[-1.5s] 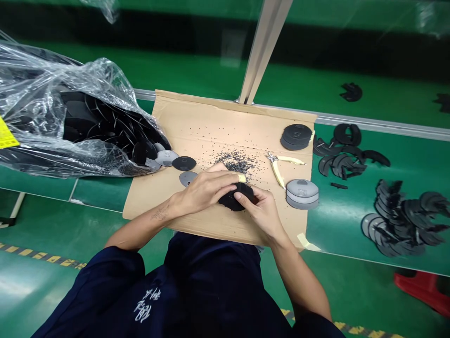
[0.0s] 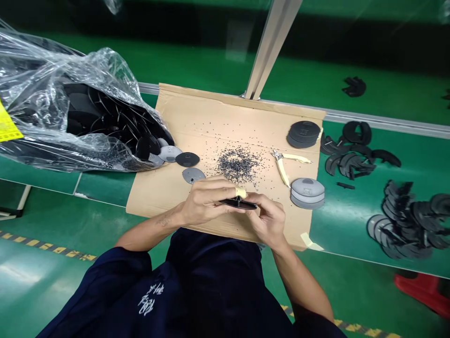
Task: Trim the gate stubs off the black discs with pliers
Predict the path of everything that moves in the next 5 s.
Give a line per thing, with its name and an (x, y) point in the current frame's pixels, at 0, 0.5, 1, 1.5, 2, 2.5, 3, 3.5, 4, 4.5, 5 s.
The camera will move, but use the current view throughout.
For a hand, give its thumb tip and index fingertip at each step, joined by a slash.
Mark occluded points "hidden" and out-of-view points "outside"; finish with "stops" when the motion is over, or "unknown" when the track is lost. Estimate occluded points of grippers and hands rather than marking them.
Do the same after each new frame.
yellow-handled cutting pliers: (285, 162) (285, 162) (285, 162) (285, 162) (284, 162) (282, 156) (265, 182) (272, 179) (269, 180) (270, 167) (254, 177)
black disc with curved plastic piece: (238, 203) (239, 203) (236, 212) (233, 210) (221, 189) (219, 187) (231, 182) (235, 182) (234, 183) (233, 172) (226, 179)
left hand: (245, 210)/(250, 193) (245, 210)/(249, 197) (239, 208)/(240, 206) (238, 204)/(241, 205) (226, 191)/(228, 183) (225, 188)/(226, 178) (239, 185)/(241, 175) (243, 183)/(247, 174) (244, 184)/(248, 175) (238, 171)/(235, 157) (217, 175)/(229, 171)
right hand: (240, 201)/(238, 199) (237, 204)/(236, 203) (241, 209)/(235, 200) (240, 208)/(239, 205) (279, 174)/(290, 157) (284, 167)/(289, 151) (258, 197)/(255, 175) (263, 198)/(262, 171) (267, 192)/(260, 177) (258, 177)/(249, 171) (254, 186)/(249, 167)

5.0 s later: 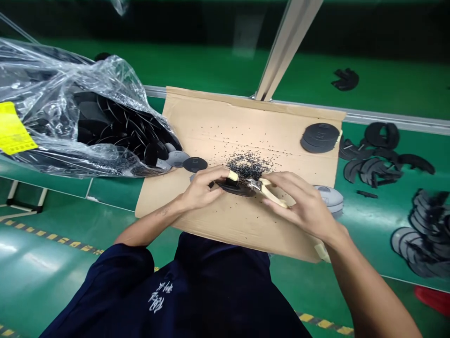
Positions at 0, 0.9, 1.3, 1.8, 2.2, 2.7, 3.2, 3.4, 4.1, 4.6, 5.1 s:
yellow-handled cutting pliers: (266, 191) (260, 187) (262, 190) (289, 188) (300, 194) (292, 199) (300, 190) (321, 183) (298, 159) (291, 162) (283, 167)
black disc with curved plastic piece: (234, 186) (235, 186) (239, 188) (203, 72) (202, 75) (173, 76) stops
black crescent-shaped plastic piece: (345, 80) (345, 80) (345, 80) (345, 80) (345, 80) (365, 80) (392, 102) (320, 155) (273, 165) (264, 168) (260, 175)
black plastic disc: (195, 178) (195, 178) (195, 178) (195, 178) (195, 178) (195, 178) (195, 178) (195, 178) (206, 184) (218, 182) (247, 169)
left hand: (225, 183)/(238, 180) (234, 187)/(240, 179) (236, 191)/(238, 185) (200, 78)/(202, 69) (209, 91)/(208, 84) (334, 84)/(342, 82) (333, 94)/(328, 98) (278, 134)/(275, 135) (203, 180)/(208, 178) (219, 188)/(220, 173) (235, 164)/(247, 167)
right hand: (264, 197)/(259, 177) (261, 194)/(257, 176) (261, 200)/(253, 185) (281, 193)/(284, 170) (281, 198)/(282, 181) (274, 202)/(272, 186) (292, 190)/(293, 176) (296, 182)/(306, 170) (276, 157)/(284, 153) (268, 162)/(277, 158) (262, 169)/(272, 165)

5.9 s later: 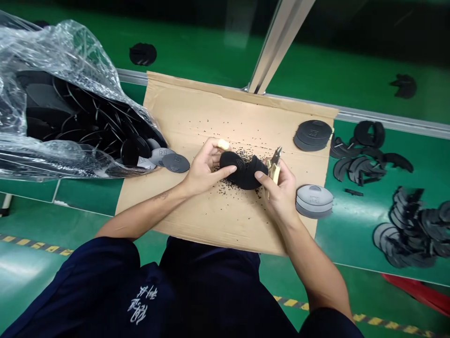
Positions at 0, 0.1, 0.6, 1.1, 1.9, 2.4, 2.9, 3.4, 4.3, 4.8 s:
yellow-handled cutting pliers: (274, 168) (272, 168) (270, 170) (267, 171) (261, 176) (260, 189) (259, 189) (262, 186) (260, 184) (254, 187)
black crescent-shaped plastic piece: (250, 175) (249, 175) (246, 175) (243, 176) (244, 177) (242, 180) (242, 181) (240, 177) (236, 178) (238, 173)
black plastic disc: (232, 164) (230, 166) (234, 167) (238, 169) (240, 176) (237, 180) (238, 183) (235, 178) (232, 179) (234, 174)
left hand: (236, 167)/(231, 148) (234, 163)/(226, 145) (234, 160)/(230, 153) (237, 164)/(237, 160) (237, 174)/(249, 166) (242, 185)/(251, 168) (240, 184)/(247, 174) (243, 189)/(246, 171) (242, 188)/(249, 174) (234, 176)/(242, 171)
right hand: (254, 169)/(261, 163) (252, 170)/(260, 164) (250, 170)/(259, 167) (247, 173)/(256, 169) (240, 177)/(250, 169) (243, 184)/(245, 181) (243, 183)/(245, 183) (242, 184)/(248, 182) (267, 175)/(259, 177) (257, 178)/(249, 180)

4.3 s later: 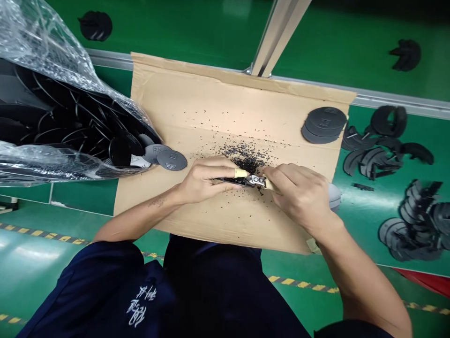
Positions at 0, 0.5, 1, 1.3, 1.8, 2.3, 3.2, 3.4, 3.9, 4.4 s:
yellow-handled cutting pliers: (264, 182) (256, 186) (272, 182) (271, 183) (268, 182) (277, 178) (271, 177) (268, 180) (247, 187) (246, 186)
black crescent-shaped plastic piece: (236, 181) (235, 172) (242, 178) (242, 179) (242, 182) (242, 175) (205, 36) (193, 47) (169, 41) (169, 41)
black plastic disc: (232, 180) (232, 172) (239, 178) (239, 179) (239, 181) (239, 174) (204, 34) (192, 44) (169, 40) (169, 40)
black crescent-shaped plastic piece: (406, 55) (406, 55) (406, 55) (406, 55) (406, 55) (406, 55) (406, 55) (406, 55) (406, 55) (387, 61)
left hand: (243, 189)/(251, 174) (235, 174)/(243, 169) (234, 176)/(247, 169) (237, 179)/(248, 171) (237, 178)/(248, 173) (241, 178)/(244, 167) (203, 19)/(208, 24) (195, 21)/(201, 30) (332, 113)/(313, 114) (367, 63)/(374, 62)
right hand: (271, 173)/(262, 174) (260, 177)/(251, 179) (273, 175)/(264, 170) (270, 174)/(261, 167) (269, 174)/(260, 167) (268, 173)/(262, 172) (272, 172)/(264, 167) (270, 174)/(261, 169) (248, 185)/(249, 180) (249, 185)/(248, 183)

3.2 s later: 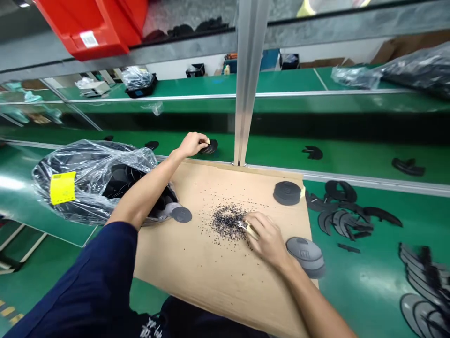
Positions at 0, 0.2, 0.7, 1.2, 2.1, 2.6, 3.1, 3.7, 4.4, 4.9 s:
yellow-handled cutting pliers: (248, 229) (247, 232) (234, 241) (233, 240) (274, 214) (248, 214) (243, 220) (241, 220) (246, 221) (242, 221)
black crescent-shaped plastic piece: (209, 147) (202, 151) (187, 149) stops
black plastic disc: (209, 146) (202, 150) (187, 148) stops
black crescent-shaped plastic piece: (313, 152) (313, 152) (313, 152) (306, 160) (255, 211) (230, 216) (228, 219) (224, 220) (228, 221) (225, 223)
black plastic disc: hidden hidden hidden hidden hidden (199, 190) (218, 215) (211, 215) (208, 212) (213, 217)
left hand: (206, 146)/(208, 147) (203, 145)/(206, 148) (271, 186)/(264, 186) (298, 161)/(302, 161) (175, 212)/(183, 206) (198, 194)/(199, 196) (215, 216)/(220, 203) (214, 212)/(215, 206) (210, 209)/(208, 198) (216, 216)/(215, 203)
right hand: (249, 225)/(242, 220) (248, 227)/(240, 222) (235, 239)/(235, 235) (235, 239)/(235, 237) (253, 209)/(263, 207) (229, 212)/(239, 212) (226, 216)/(234, 218) (224, 218)/(230, 217) (229, 217)/(236, 215) (226, 217)/(232, 217)

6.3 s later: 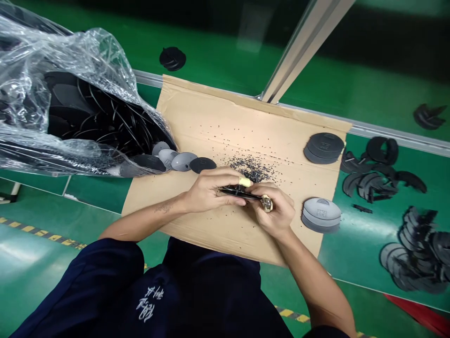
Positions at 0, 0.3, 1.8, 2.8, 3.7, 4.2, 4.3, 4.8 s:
yellow-handled cutting pliers: (266, 203) (265, 201) (260, 196) (259, 197) (288, 212) (263, 198) (263, 198) (269, 189)
black crescent-shaped plastic piece: (243, 192) (241, 192) (237, 192) (235, 195) (248, 194) (245, 199) (245, 199) (224, 95)
black plastic disc: (236, 191) (236, 191) (232, 191) (231, 195) (238, 188) (240, 197) (240, 197) (221, 95)
left hand: (246, 205)/(251, 185) (245, 199)/(252, 183) (244, 199)/(244, 187) (243, 207)/(241, 192) (231, 186)/(245, 181) (237, 195)/(245, 188) (237, 193)/(244, 187) (218, 101)/(217, 92)
right hand: (248, 194)/(248, 193) (246, 194)/(247, 192) (259, 191)/(253, 185) (267, 188)/(257, 187) (270, 202)/(260, 196) (273, 189)/(258, 183) (272, 187)/(259, 183) (272, 187)/(264, 181)

